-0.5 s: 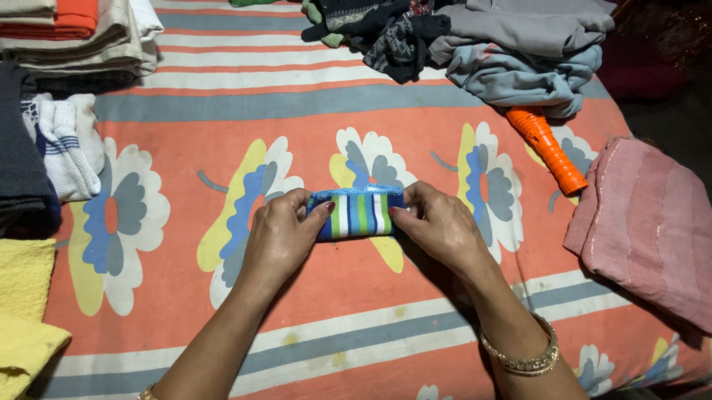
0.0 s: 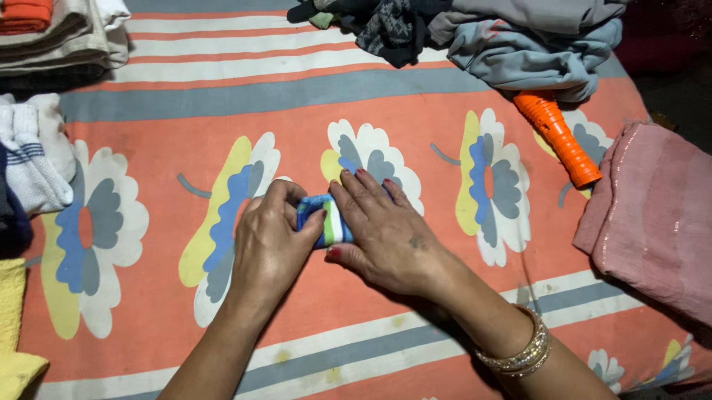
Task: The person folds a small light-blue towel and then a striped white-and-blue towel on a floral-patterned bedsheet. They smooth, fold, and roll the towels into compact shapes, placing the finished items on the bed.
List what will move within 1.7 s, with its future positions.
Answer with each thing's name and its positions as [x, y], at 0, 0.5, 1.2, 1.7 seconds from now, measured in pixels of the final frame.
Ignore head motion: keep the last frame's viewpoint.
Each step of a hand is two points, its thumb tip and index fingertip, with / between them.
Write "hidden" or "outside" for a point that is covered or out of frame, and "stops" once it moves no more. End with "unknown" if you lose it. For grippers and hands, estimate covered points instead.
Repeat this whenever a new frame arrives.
blue, green and white striped towel: [332, 220] [332, 220] [208, 171] [148, 143]
left hand: [321, 216]/[300, 199] [314, 231]/[300, 217] [187, 194]/[169, 168] [126, 171]/[123, 140]
right hand: [322, 256]/[337, 182] [351, 214]/[351, 164] [379, 181]/[374, 157] [367, 188]/[362, 172]

